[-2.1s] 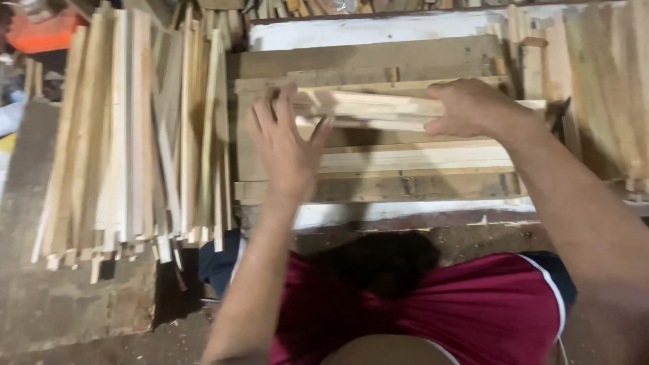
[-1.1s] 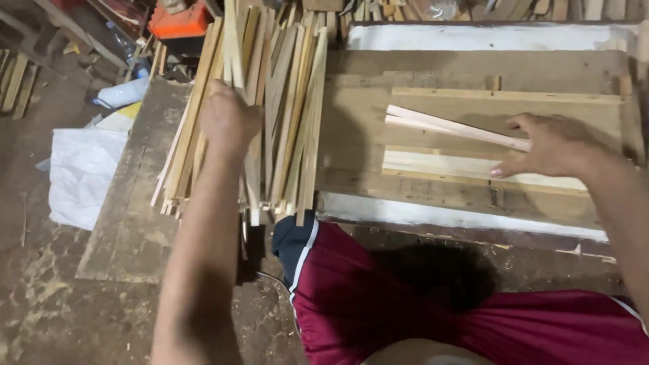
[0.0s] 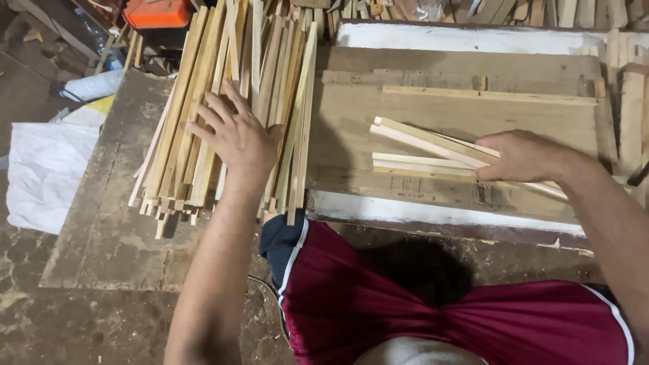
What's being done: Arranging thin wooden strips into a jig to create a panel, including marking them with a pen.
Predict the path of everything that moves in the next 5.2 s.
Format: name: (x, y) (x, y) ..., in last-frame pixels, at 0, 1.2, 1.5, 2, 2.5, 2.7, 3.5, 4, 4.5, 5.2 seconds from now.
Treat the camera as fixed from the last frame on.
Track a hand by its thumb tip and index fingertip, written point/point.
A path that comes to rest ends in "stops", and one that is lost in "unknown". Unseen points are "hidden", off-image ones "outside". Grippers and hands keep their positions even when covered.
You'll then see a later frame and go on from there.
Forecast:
bundle of pale wooden strips: (472, 155) (274, 95) (282, 103) hidden hidden hidden hidden hidden hidden hidden
cream wooden strip: hidden hidden hidden hidden hidden outside outside (497, 165) (491, 174) (506, 182)
left hand: (281, 125)/(221, 81) (259, 139)/(215, 93) (282, 133)/(225, 84) (279, 142)/(235, 87) (302, 134)/(262, 81) (319, 130)/(278, 78) (588, 163)/(595, 130) (404, 153)/(398, 122) (425, 172)/(422, 170) (217, 120)/(212, 113)
right hand: (486, 176)/(486, 171) (261, 111)/(270, 103) (295, 114)/(299, 106) (318, 135)/(319, 125) outside outside outside (563, 178)/(557, 167) (533, 179)/(528, 182) (461, 170)/(458, 163)

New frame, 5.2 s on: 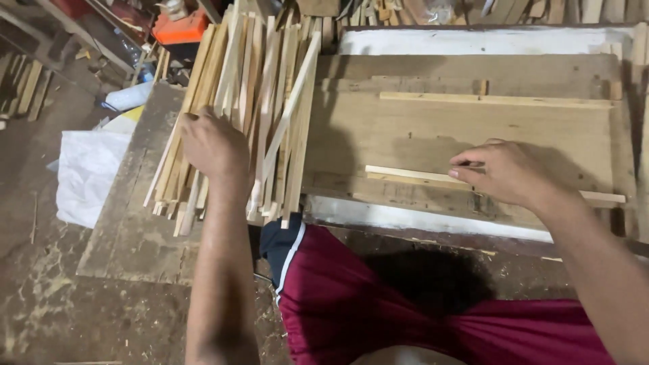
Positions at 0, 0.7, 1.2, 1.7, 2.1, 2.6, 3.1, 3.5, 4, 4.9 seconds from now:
yellow wooden strip: hidden hidden outside (526, 106) (462, 168) (480, 169) stops
tan wooden strip: hidden hidden hidden hidden hidden outside outside (496, 89) (464, 158) (477, 163)
left hand: (217, 124)/(212, 117) (322, 91)/(323, 116) (469, 178)/(461, 168) (388, 122)/(370, 108) (357, 149)/(354, 154) (459, 172)/(452, 163) (438, 150)/(426, 131) (369, 155)/(354, 138) (354, 134)/(349, 127) (387, 158)/(377, 148)
right hand: (453, 171)/(454, 164) outside outside (607, 152)/(611, 138) (520, 170)/(519, 173) outside outside (590, 134)/(591, 125) (494, 161)/(496, 161) outside

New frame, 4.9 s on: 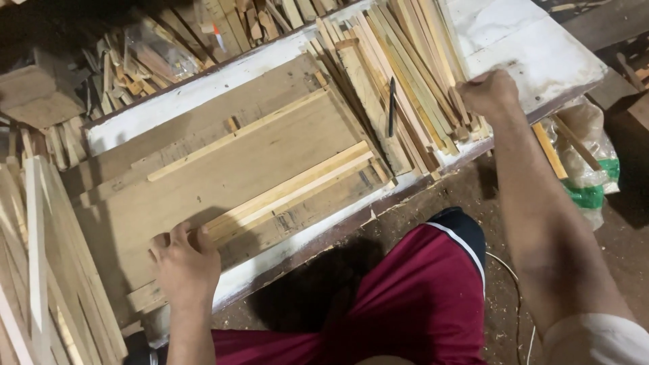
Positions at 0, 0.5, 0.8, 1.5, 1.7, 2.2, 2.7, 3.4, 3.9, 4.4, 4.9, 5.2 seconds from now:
pale pinkish wooden strip: (441, 53) (441, 53) (438, 47) (271, 184) (265, 190) stops
whitish wooden strip: hidden hidden hidden hidden hidden (450, 54) (397, 39) (256, 187) (265, 183) stops
gray-green wooden strip: hidden hidden hidden hidden hidden hidden hidden hidden (454, 48) (452, 52) (290, 98) (258, 178)
left hand: (201, 233)/(188, 228) (204, 234)/(189, 227) (203, 235)/(186, 228) (165, 223)/(169, 229) (194, 221)/(189, 225) (306, 185)/(295, 171) (247, 173)/(231, 159) (162, 218)/(160, 218) (216, 206)/(218, 200) (272, 183)/(272, 178) (209, 177)/(193, 164) (146, 213)/(148, 210)
right hand: (461, 93)/(467, 92) (486, 77)/(486, 74) (459, 83)/(464, 83) (318, 163)/(320, 161) (334, 150)/(336, 149) (468, 99)/(478, 102) (429, 78)/(427, 75) (311, 160)/(310, 154) (469, 75)/(469, 79) (464, 92)/(473, 100) (363, 116)/(355, 106) (291, 160)/(290, 158)

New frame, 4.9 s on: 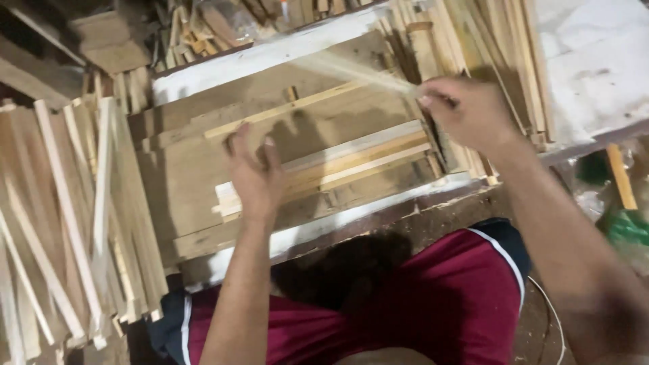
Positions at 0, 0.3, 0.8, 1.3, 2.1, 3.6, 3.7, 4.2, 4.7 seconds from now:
gray-green wooden strip: (357, 74) (309, 150) (315, 148) stops
light beige wooden strip: hidden hidden hidden (521, 51) (300, 141) (312, 142) stops
pale pink wooden strip: hidden hidden hidden hidden hidden (552, 28) (493, 13) (293, 130) (308, 137)
left hand: (267, 140)/(254, 126) (204, 165)/(205, 162) (266, 166)/(258, 162) (360, 148)/(354, 131) (200, 158)/(197, 153) (384, 115)/(377, 92) (350, 104)/(339, 85) (198, 156)/(192, 150) (229, 159)/(226, 161)
right hand: (429, 103)/(423, 91) (345, 137)/(344, 135) (423, 100)/(419, 93) (534, 97)/(534, 100) (349, 128)/(350, 123) (561, 68)/(561, 69) (520, 69)/(521, 58) (347, 122)/(346, 113) (367, 122)/(370, 119)

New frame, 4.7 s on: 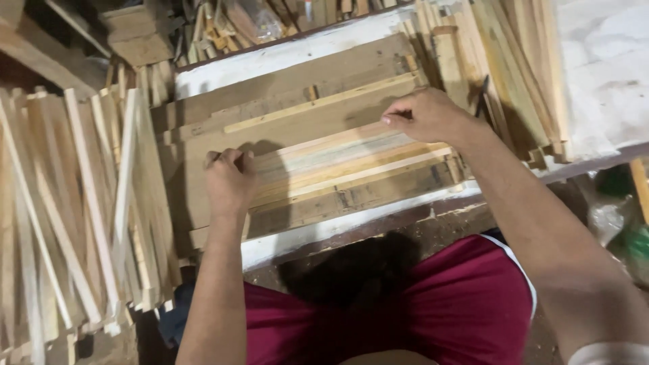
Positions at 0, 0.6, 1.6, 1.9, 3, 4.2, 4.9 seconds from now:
golden wooden strip: hidden (554, 40) (549, 48) (563, 47) (331, 135) stops
pink wooden strip: hidden hidden hidden hidden hidden (333, 97) (331, 129)
left hand: (247, 158)/(244, 160) (396, 133)/(384, 122) (430, 134)/(420, 113) (427, 137)/(419, 114) (310, 140)/(304, 142) (258, 119)/(234, 100) (286, 146)/(283, 143)
right hand: (389, 127)/(391, 123) (551, 102)/(557, 97) (540, 108)/(549, 119) (568, 94)/(567, 105) (498, 80)/(497, 71) (404, 110)/(401, 100) (447, 85)/(445, 83)

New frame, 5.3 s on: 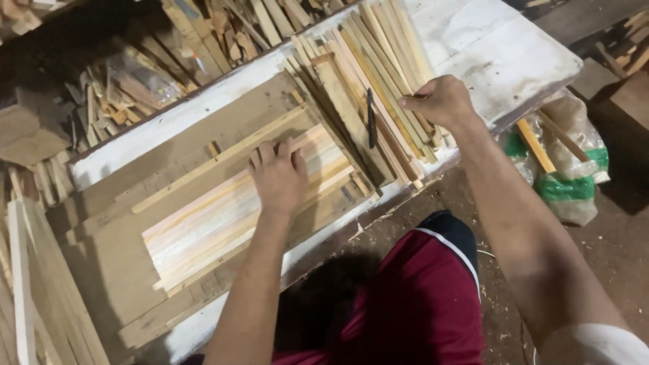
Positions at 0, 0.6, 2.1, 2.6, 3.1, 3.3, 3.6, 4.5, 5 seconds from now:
light brown wooden strip: (390, 59) (272, 96) (236, 179) stops
ivory wooden strip: hidden hidden (385, 59) (245, 134) (237, 173) stops
pale yellowish wooden strip: hidden hidden hidden hidden hidden hidden hidden (387, 50) (215, 170)
left hand: (300, 156)/(290, 145) (223, 157)/(193, 141) (300, 158)/(279, 141) (176, 185)/(130, 169) (154, 219)/(147, 213) (168, 220)/(158, 216) (219, 196)/(206, 187) (278, 167)/(260, 147) (137, 223)/(123, 211)
right hand: (402, 108)/(413, 101) (353, 112)/(338, 106) (408, 98)/(410, 97) (311, 121)/(298, 122) (270, 153)/(276, 153) (278, 145)/(281, 142) (379, 105)/(386, 96) (403, 92)/(412, 91) (263, 150)/(255, 141)

